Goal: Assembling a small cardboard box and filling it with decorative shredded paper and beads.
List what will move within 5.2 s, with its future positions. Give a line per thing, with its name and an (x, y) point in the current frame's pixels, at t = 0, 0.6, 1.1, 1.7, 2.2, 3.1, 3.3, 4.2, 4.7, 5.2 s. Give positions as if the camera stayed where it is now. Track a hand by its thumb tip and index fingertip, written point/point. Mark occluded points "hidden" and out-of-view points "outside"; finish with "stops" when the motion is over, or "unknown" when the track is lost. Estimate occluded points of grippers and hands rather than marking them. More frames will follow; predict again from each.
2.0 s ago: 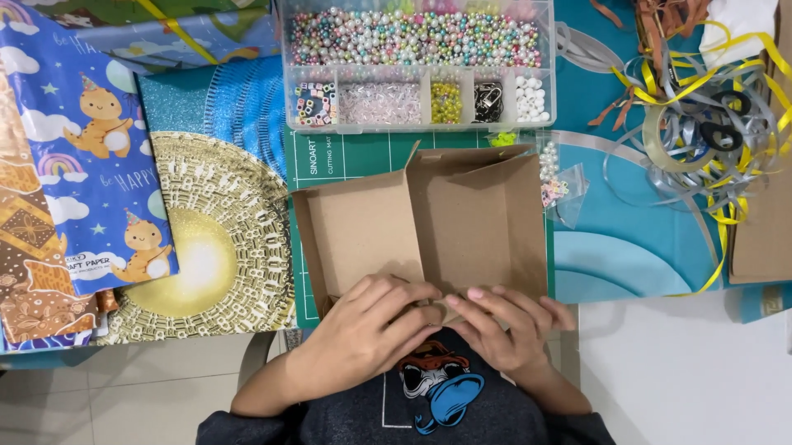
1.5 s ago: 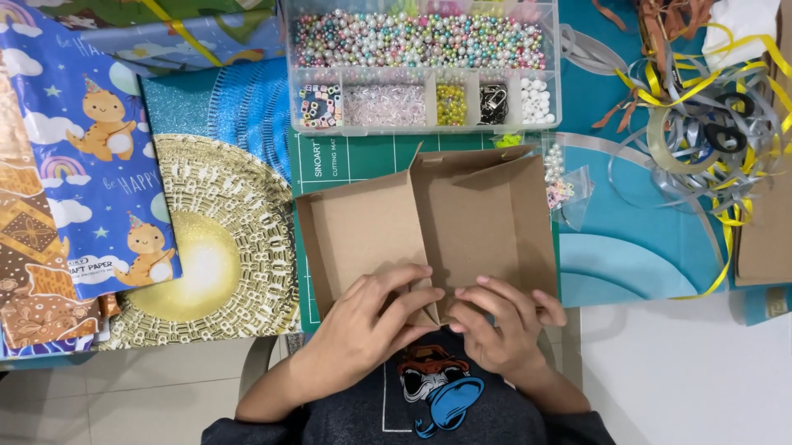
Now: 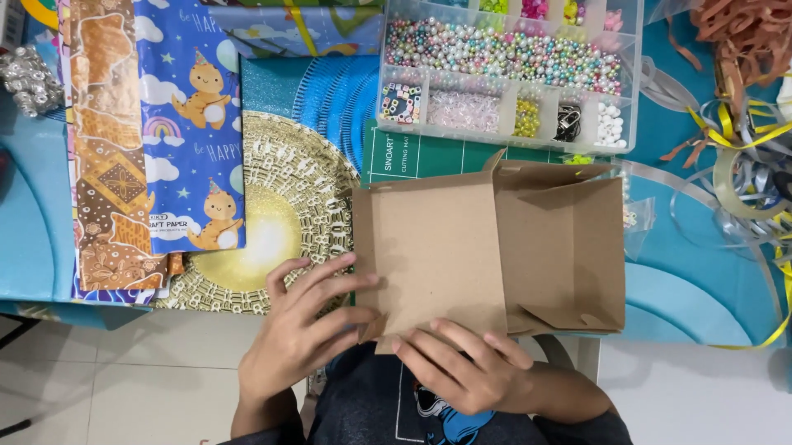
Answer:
small brown cardboard box with hinged lid: (493, 253) (500, 255) (498, 255) (501, 256) (501, 256) (505, 255) (506, 254) (488, 245) (492, 245) (504, 220)
left hand: (370, 326)/(368, 319) (387, 344)/(387, 335) (380, 352)/(403, 334) (394, 344)/(393, 335) (398, 338)/(393, 331) (410, 340)/(405, 337) (392, 330)/(397, 338) (388, 324)/(336, 233) (376, 312)/(347, 236) (470, 277)/(406, 179)
right hand: (407, 364)/(401, 340) (412, 366)/(414, 366) (416, 373)/(416, 366) (406, 349)/(417, 357) (407, 360)/(405, 346) (416, 351)/(421, 343) (408, 365)/(405, 353) (584, 203)/(612, 125) (585, 179)/(583, 170) (583, 227)/(578, 208)

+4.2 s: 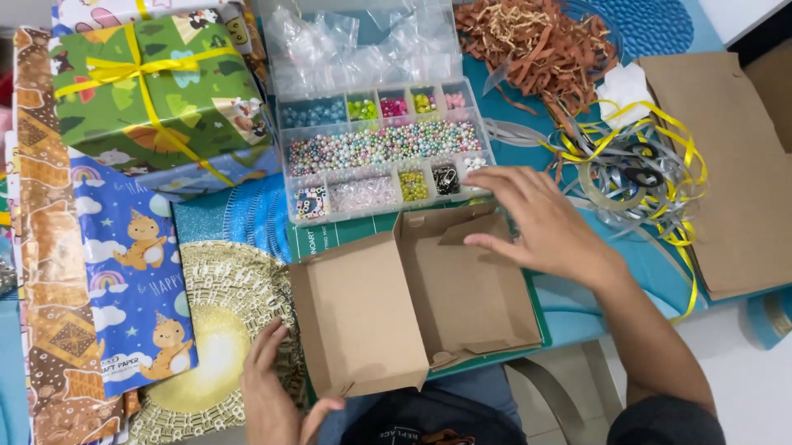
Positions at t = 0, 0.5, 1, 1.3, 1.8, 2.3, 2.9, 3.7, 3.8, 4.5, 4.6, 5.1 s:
small brown cardboard box with hinged lid: (415, 299) (409, 299) (395, 277) (390, 284) (407, 283) (412, 286) (423, 278) (425, 273) (434, 274) (427, 271) stops
left hand: (342, 399)/(279, 328) (322, 390)/(287, 328) (368, 332)/(282, 273) (324, 266)/(317, 206) (418, 198)/(432, 176) (402, 395)/(413, 347) (407, 399)/(412, 390) (398, 372)/(415, 350) (403, 365)/(412, 348) (421, 347)/(423, 340) (427, 348)/(421, 341) (427, 332)/(416, 345)
right hand: (468, 243)/(463, 181) (464, 224)/(461, 218) (475, 261)/(463, 248) (468, 310)/(445, 287) (438, 356)/(435, 352) (472, 309)/(475, 306) (465, 322)/(467, 324) (433, 339)/(435, 339) (434, 343)/(430, 345) (445, 350)/(449, 352) (452, 351)/(447, 355) (461, 390)/(444, 355)

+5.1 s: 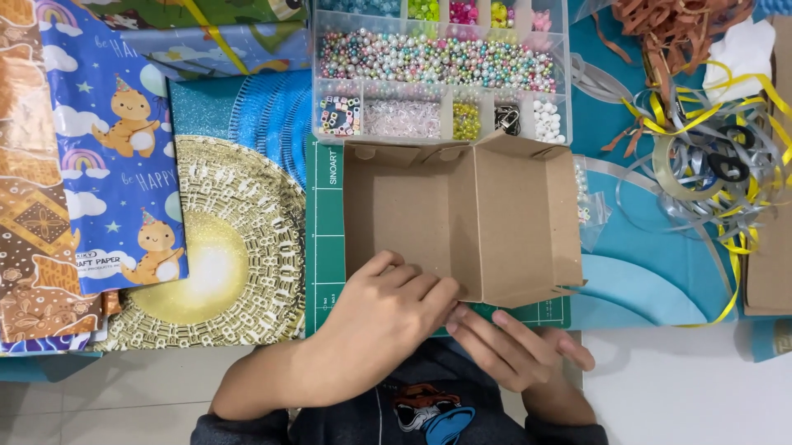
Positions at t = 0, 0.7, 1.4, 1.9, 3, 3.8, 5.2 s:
left hand: (454, 292)/(438, 303) (452, 300)/(453, 296) (458, 292)/(450, 299) (460, 300)/(449, 299) (377, 324)/(372, 311) (363, 320)/(373, 304) (372, 322)/(385, 307)
right hand: (470, 354)/(457, 313) (463, 335)/(452, 328) (463, 329)/(460, 333) (467, 321)/(470, 317) (457, 316)/(484, 308) (390, 349)/(389, 339) (393, 350)/(389, 339)

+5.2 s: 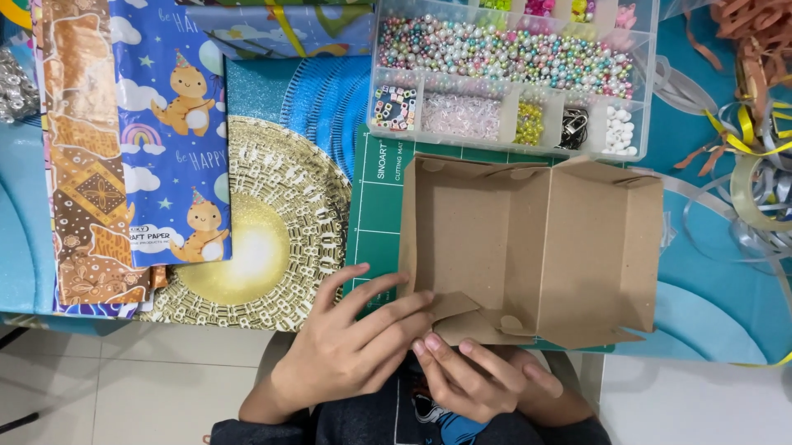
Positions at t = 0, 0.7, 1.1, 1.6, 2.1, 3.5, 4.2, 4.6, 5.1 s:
small brown cardboard box with hinged lid: (532, 251) (534, 252) (524, 242) (525, 243) (522, 241) (487, 253) (484, 238) (489, 234) (494, 232)
left hand: (415, 335)/(427, 319) (433, 339)/(437, 314) (441, 350)/(418, 310) (410, 321)/(420, 305) (403, 325)/(408, 316) (597, 364)/(586, 356) (600, 363)/(592, 347) (617, 356)/(604, 336) (610, 348)/(612, 338)
right hand: (430, 362)/(425, 349) (454, 351)/(433, 348) (435, 346)/(447, 323) (437, 325)/(442, 327) (427, 332)/(435, 316) (586, 350)/(583, 348) (609, 328)/(590, 329) (618, 322)/(605, 317) (599, 336)/(620, 344)

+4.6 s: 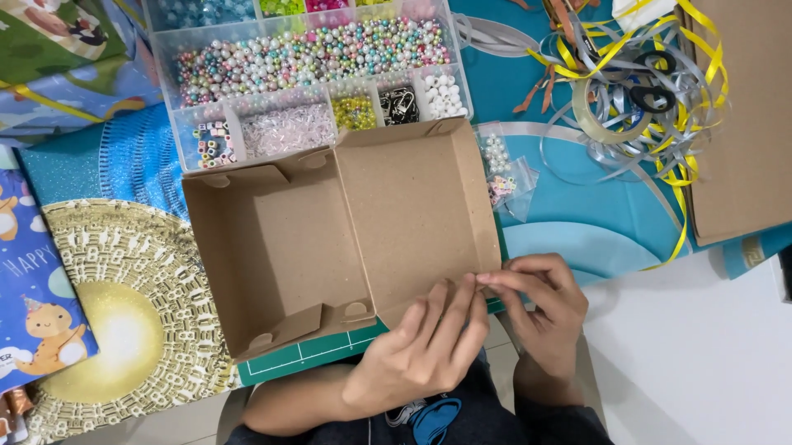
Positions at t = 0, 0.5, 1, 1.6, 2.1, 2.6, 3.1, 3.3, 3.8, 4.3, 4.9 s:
small brown cardboard box with hinged lid: (346, 232) (348, 229) (347, 227) (347, 231) (345, 233) (352, 237) (359, 239) (363, 242) (321, 234) (302, 216) (312, 215)
left hand: (482, 312)/(473, 296) (462, 310)/(472, 297) (481, 325)/(467, 289) (474, 317)/(468, 268) (452, 302)/(461, 293) (449, 310)/(462, 305) (424, 374)/(407, 327) (216, 312)/(236, 278) (345, 421)/(325, 358) (419, 371)/(406, 325) (253, 289)/(234, 248)
right hand: (499, 274)/(486, 273) (489, 292)/(503, 295) (484, 292)/(484, 299) (484, 298)/(490, 299) (486, 293)/(493, 291) (486, 297)/(483, 296) (484, 303)/(477, 303) (503, 297)/(487, 293) (451, 139)/(433, 132) (566, 32)/(561, 37) outside

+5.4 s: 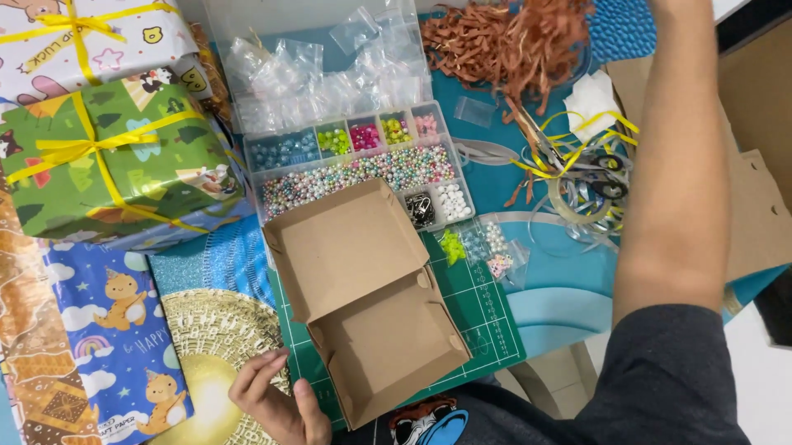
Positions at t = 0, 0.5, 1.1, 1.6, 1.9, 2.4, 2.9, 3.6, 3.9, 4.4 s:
bunch of brown and tan shredded paper: (514, 65) (536, 72) (598, 42) (626, 61) (647, 74) (363, 346) (380, 335) (388, 329) stops
left hand: (296, 374)/(282, 357) (305, 368)/(294, 355) (319, 366)/(307, 350) (330, 368)/(323, 348) (329, 360)/(315, 337) (328, 356)/(311, 328) (334, 372)/(342, 352) (358, 380)/(361, 360) (377, 378)/(379, 359) (387, 372)/(368, 328)

